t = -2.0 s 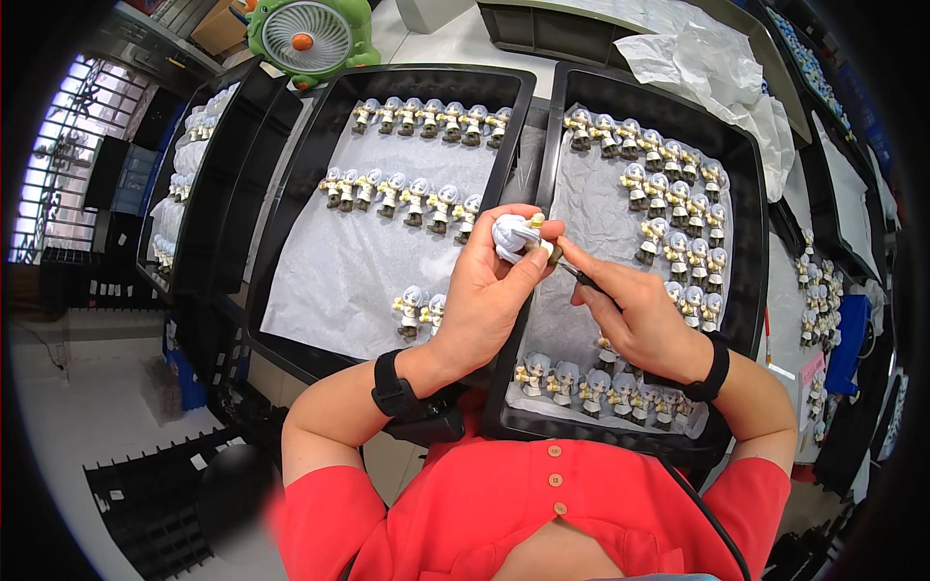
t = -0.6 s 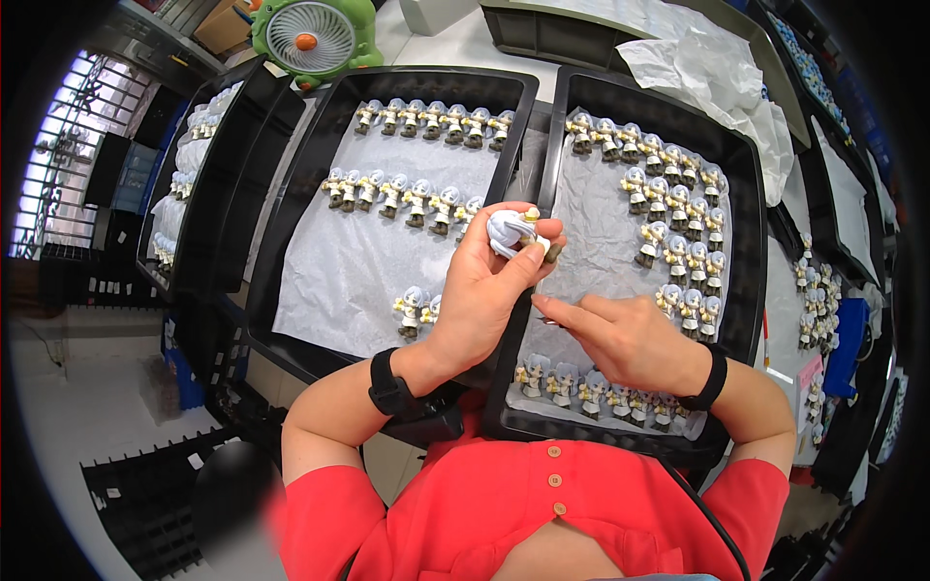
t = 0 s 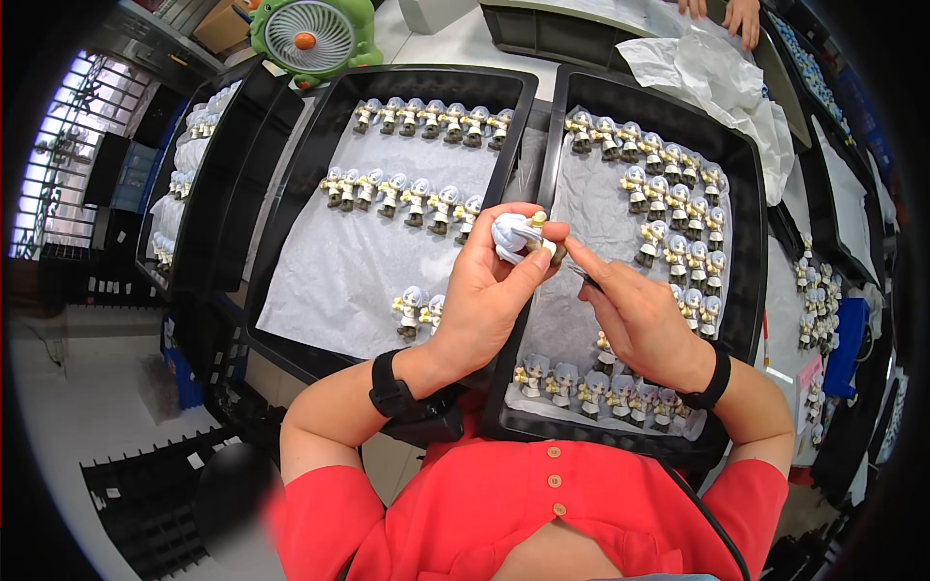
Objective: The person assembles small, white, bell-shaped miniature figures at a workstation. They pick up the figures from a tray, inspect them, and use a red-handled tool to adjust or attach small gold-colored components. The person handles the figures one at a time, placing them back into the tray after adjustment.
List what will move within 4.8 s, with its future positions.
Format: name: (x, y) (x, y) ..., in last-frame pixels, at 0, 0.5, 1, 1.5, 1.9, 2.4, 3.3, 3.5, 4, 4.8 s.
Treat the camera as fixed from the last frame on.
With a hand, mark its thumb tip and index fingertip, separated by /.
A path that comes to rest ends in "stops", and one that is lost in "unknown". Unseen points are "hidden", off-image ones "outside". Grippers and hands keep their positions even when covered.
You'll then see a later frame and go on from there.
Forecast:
white and gold miniature figurine: (525, 238) (527, 241) (527, 242) (529, 244) (526, 241) (524, 237) (526, 240) (526, 240) (533, 251) (544, 268)
black craft knife: (580, 273) (578, 276) (578, 277) (578, 279) (578, 280) (549, 321) (583, 281) (583, 280) (584, 281) (621, 249)
right hand: (593, 300)/(576, 239) (594, 301)/(576, 241) (595, 301)/(573, 245) (595, 301)/(573, 245) (595, 303)/(573, 248) (595, 327)/(553, 282) (589, 303)/(572, 240) (590, 303)/(574, 240) (590, 303)/(572, 241) (599, 260)/(586, 264)

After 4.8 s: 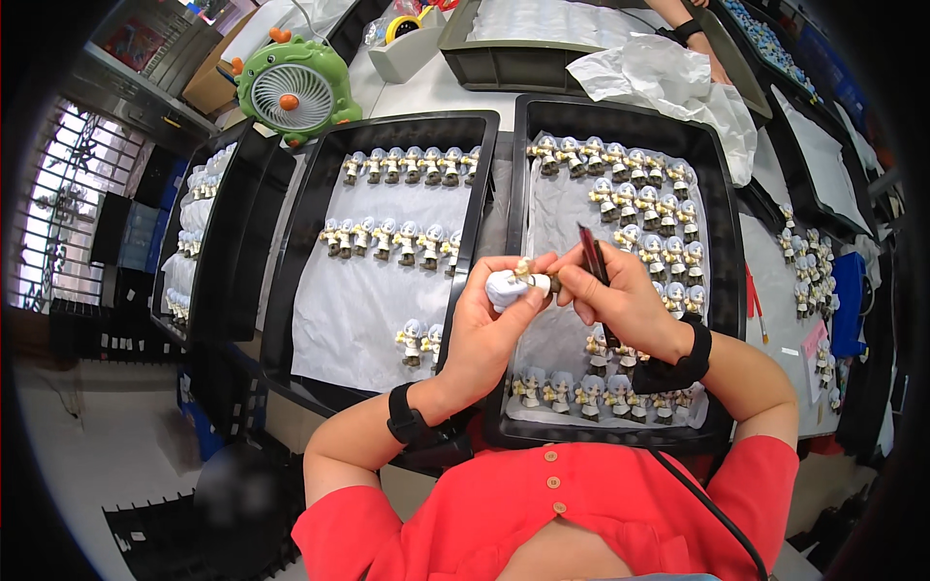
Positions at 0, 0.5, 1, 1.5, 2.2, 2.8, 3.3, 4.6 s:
white and gold miniature figurine: (519, 285) (512, 277) (521, 286) (528, 294) (539, 293) (537, 293) (535, 290) (517, 284)
black craft knife: (593, 257) (586, 261) (787, 216) (776, 265) (779, 277) stops
red-handled brush: (757, 302) (757, 302) (757, 302) (757, 302) (659, 260) (653, 298) (668, 320) (652, 255)
left hand: (534, 289)/(529, 262) (524, 278)/(516, 259) (533, 292)/(523, 268) (542, 301)/(537, 278) (549, 292)/(543, 277) (550, 294)/(543, 277) (548, 291)/(542, 275) (533, 284)/(526, 271)
right hand: (567, 270)/(557, 276) (559, 277)/(563, 281) (774, 188)/(763, 176) (760, 293)/(759, 275) (618, 287)/(618, 272) (592, 302)/(604, 294) (603, 308)/(630, 299) (613, 263)/(623, 249)

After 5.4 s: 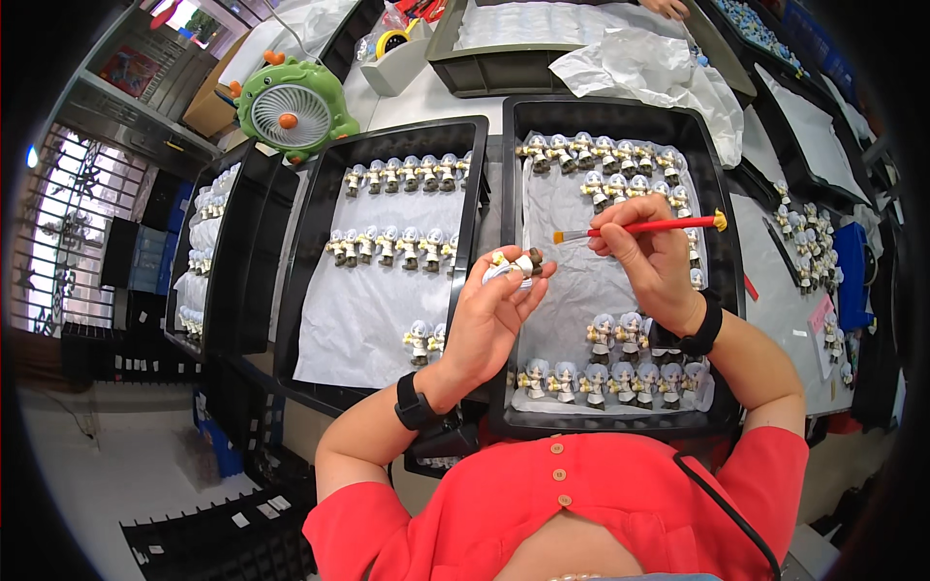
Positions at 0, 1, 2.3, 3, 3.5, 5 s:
white and gold miniature figurine: (513, 267) (526, 261) (398, 328) (398, 330) stops
red-handled brush: (644, 227) (762, 198) hidden hidden hidden hidden
white and gold miniature figurine: (600, 334) (600, 334) (600, 334) (600, 334) (600, 334) (546, 258)
left hand: (516, 274)/(519, 253) (539, 272)/(530, 219) (405, 343)/(402, 312) (401, 353)/(390, 313) (410, 302)/(402, 251) (554, 290)/(531, 224)
right hand: (606, 232)/(611, 223) (756, 210)/(758, 197) (608, 291)/(594, 260) (616, 317)/(611, 287) (622, 351)/(607, 302) (558, 304)/(551, 195)

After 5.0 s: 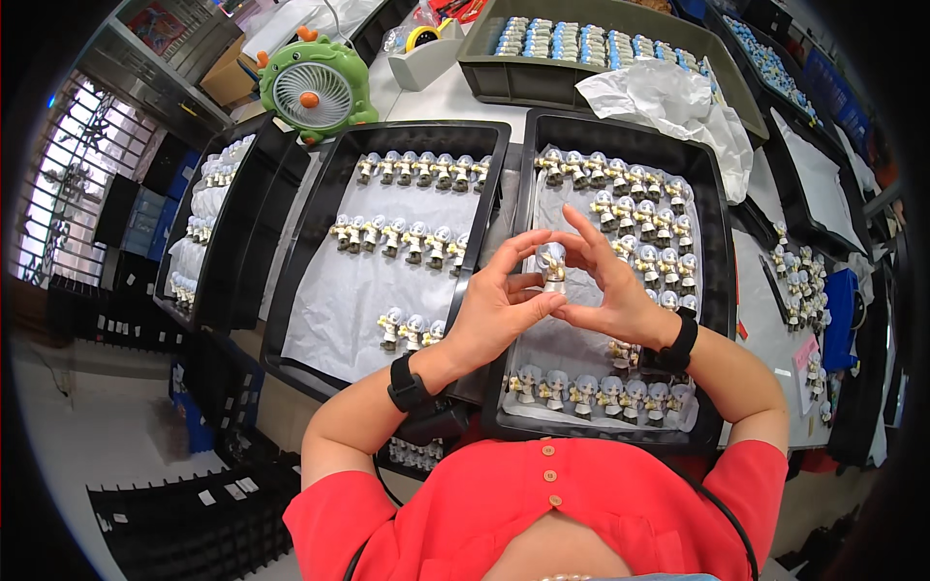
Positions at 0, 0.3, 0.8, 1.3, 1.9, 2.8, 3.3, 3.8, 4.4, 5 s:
white and gold miniature figurine: (552, 267) (552, 266) (553, 268) (552, 263) (552, 263) (548, 271) (551, 274) (553, 294) stops
left hand: (559, 299)/(543, 233) (554, 295)/(549, 246) (552, 283)/(547, 241) (553, 281)/(550, 239) (557, 286)/(552, 243) (539, 274)/(539, 236) (539, 274)/(541, 239) (553, 288)/(565, 256) (552, 284)/(572, 259) (534, 267)/(564, 249)
right hand: (560, 313)/(567, 208) (558, 308)/(565, 209) (557, 306)/(564, 206) (558, 299)/(563, 207) (558, 295)/(561, 219) (556, 310)/(568, 209) (559, 314)/(570, 209) (551, 322)/(553, 257) (556, 325)/(565, 228) (555, 327)/(572, 219)

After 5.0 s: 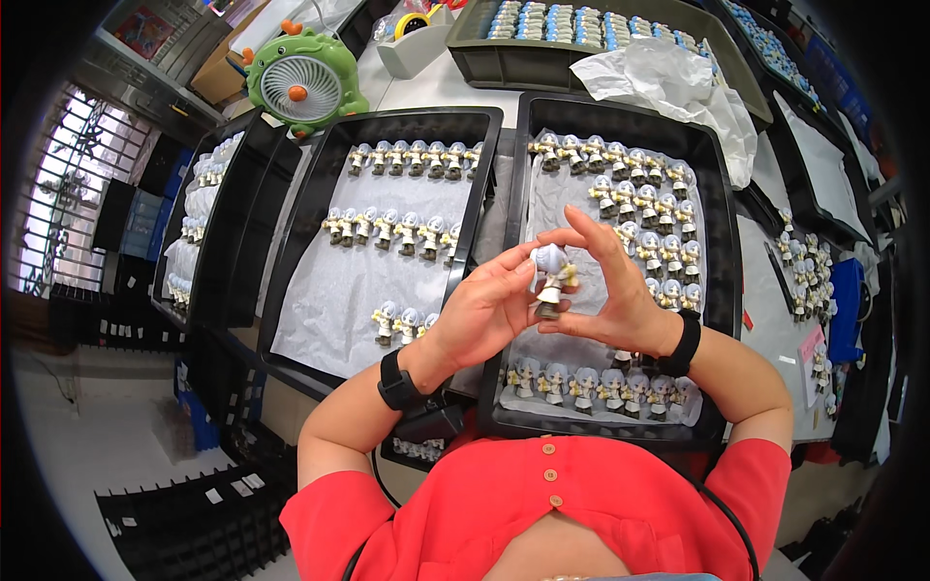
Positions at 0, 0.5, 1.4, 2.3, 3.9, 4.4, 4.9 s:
white and gold miniature figurine: (551, 280) (546, 273) (545, 265) (353, 283) (365, 313) stops
white and gold miniature figurine: (523, 376) (523, 376) (523, 376) (523, 376) (543, 304) (551, 281) (548, 266)
left hand: (528, 258)/(561, 238) (529, 260)/(553, 239) (531, 249)/(555, 235) (370, 279)/(365, 265) (526, 265)/(535, 229) (548, 284)/(549, 232) (531, 258)/(537, 221)

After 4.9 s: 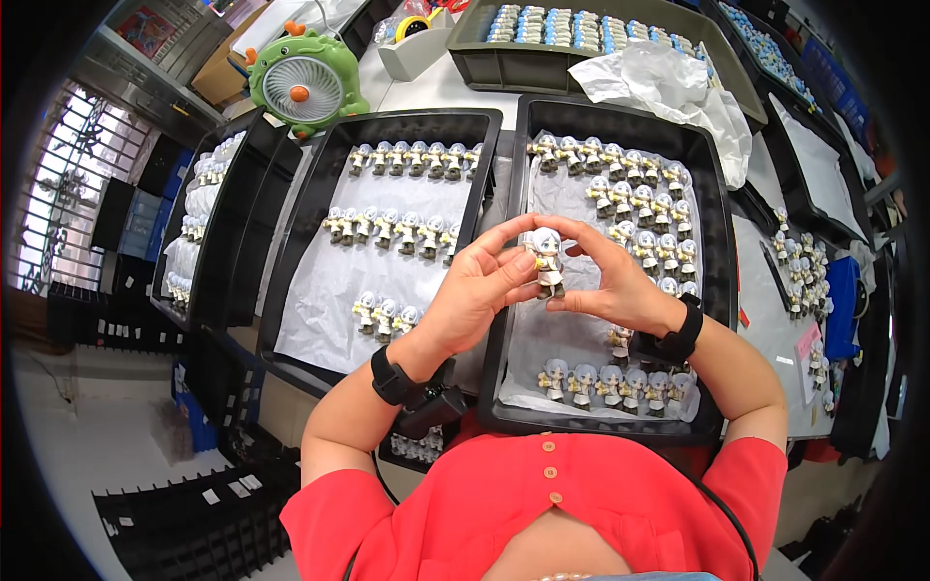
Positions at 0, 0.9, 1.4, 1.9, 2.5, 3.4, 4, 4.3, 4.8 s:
white and gold miniature figurine: (546, 263) (548, 257) (534, 278) (541, 270) (538, 261) (485, 240) (351, 301) (354, 295) (344, 324)
left hand: (530, 254)/(535, 219) (526, 247)/(531, 219) (552, 281)/(547, 222) (531, 248)/(556, 225) (520, 237)/(548, 222) (501, 248)/(502, 202) (352, 303)/(353, 282) (353, 296)/(356, 273) (411, 263)/(416, 222)
right hand: (554, 307)/(544, 219) (555, 296)/(560, 202) (551, 307)/(543, 241) (552, 313)/(561, 206) (553, 304)/(562, 208) (557, 284)/(557, 258) (574, 262)/(566, 248) (625, 264)/(616, 237) (644, 312)/(651, 279)

